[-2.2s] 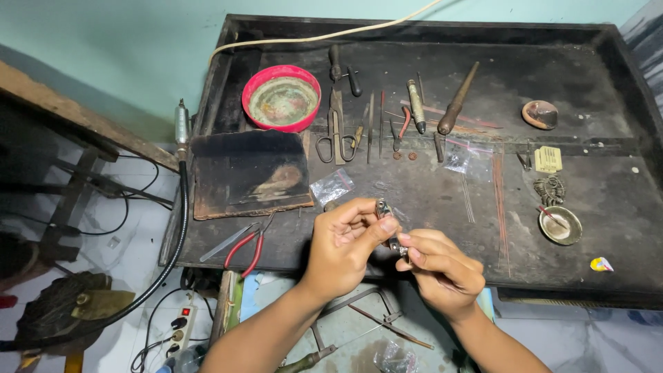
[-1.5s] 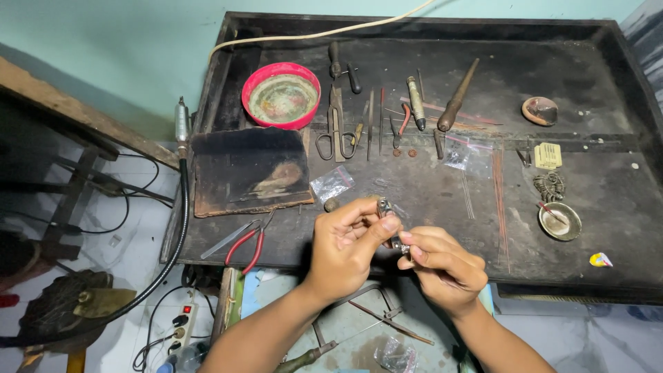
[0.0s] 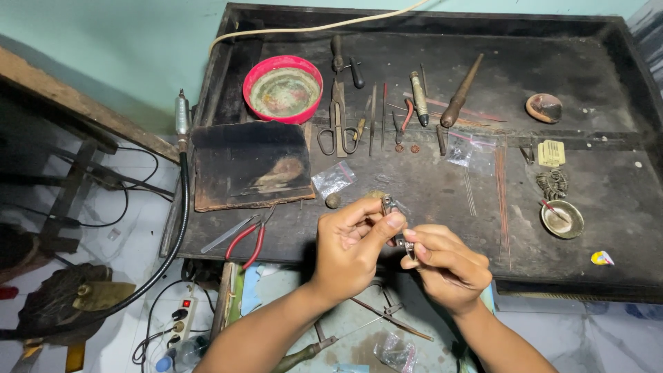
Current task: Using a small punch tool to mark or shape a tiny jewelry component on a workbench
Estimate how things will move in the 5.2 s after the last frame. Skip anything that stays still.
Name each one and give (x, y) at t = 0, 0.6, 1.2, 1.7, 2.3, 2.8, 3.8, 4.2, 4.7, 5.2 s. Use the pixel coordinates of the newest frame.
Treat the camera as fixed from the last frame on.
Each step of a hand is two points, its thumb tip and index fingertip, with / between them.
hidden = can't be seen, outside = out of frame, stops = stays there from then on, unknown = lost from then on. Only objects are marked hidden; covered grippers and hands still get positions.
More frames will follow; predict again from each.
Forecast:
metal nail clipper with green inlay: (392, 216) (393, 213) (396, 214) (397, 213) (395, 213) (394, 213) (393, 216) (397, 216) (405, 221) (408, 220)
small ornate silver ring: (409, 249) (418, 248) (415, 247) (415, 246) (411, 245) (409, 247) (407, 246) (410, 248) (428, 254) (432, 247)
left hand: (398, 217)/(386, 234) (403, 224)/(396, 227) (407, 223)/(394, 236) (408, 225)/(400, 230) (405, 221)/(390, 236) (402, 219)/(390, 234) (400, 217)/(401, 228) (403, 219)/(402, 230) (402, 235)/(411, 215) (412, 240)/(414, 213)
right hand: (409, 255)/(415, 252) (414, 264)/(432, 251) (411, 260)/(428, 246) (410, 256)/(424, 246) (413, 254)/(421, 244) (404, 257)/(419, 247) (403, 252)/(414, 249) (406, 259)/(418, 251) (420, 270)/(438, 259) (422, 265)/(443, 252)

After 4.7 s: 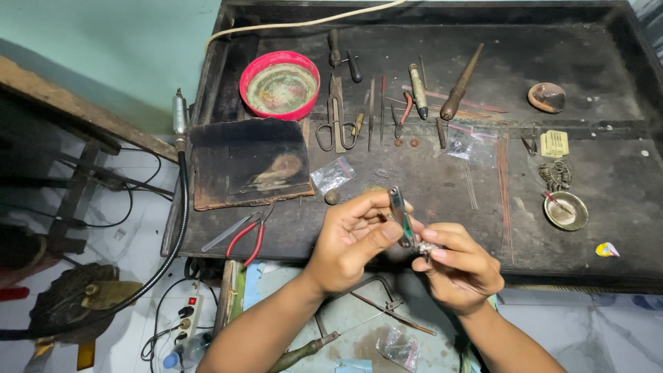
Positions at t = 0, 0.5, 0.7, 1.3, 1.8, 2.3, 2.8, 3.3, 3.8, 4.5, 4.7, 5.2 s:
metal nail clipper with green inlay: (401, 217) (404, 216) (400, 214) (396, 208) (394, 207) (390, 207) (388, 205) (390, 205) stops
small ornate silver ring: (426, 250) (430, 242) (428, 243) (417, 237) (414, 236) (410, 236) (404, 238) (405, 236) (407, 239) (408, 241) stops
left hand: (398, 231)/(408, 210) (408, 236)/(410, 208) (405, 231)/(404, 214) (405, 220)/(402, 203) (403, 216)/(402, 206) (399, 213)/(398, 210) (395, 205)/(398, 203) (395, 206)/(398, 201) (397, 206)/(400, 207) (399, 204)/(403, 205) (399, 205)/(403, 207) (401, 209)/(403, 211)
right hand: (418, 266)/(437, 254) (421, 260)/(442, 246) (422, 260)/(438, 249) (412, 250)/(427, 239) (408, 249)/(422, 237) (408, 250)/(427, 235) (398, 246)/(409, 240) (400, 241)/(409, 241) (404, 238)/(410, 241) (406, 238)/(410, 244) (406, 238)/(410, 245) (406, 245)/(415, 243)

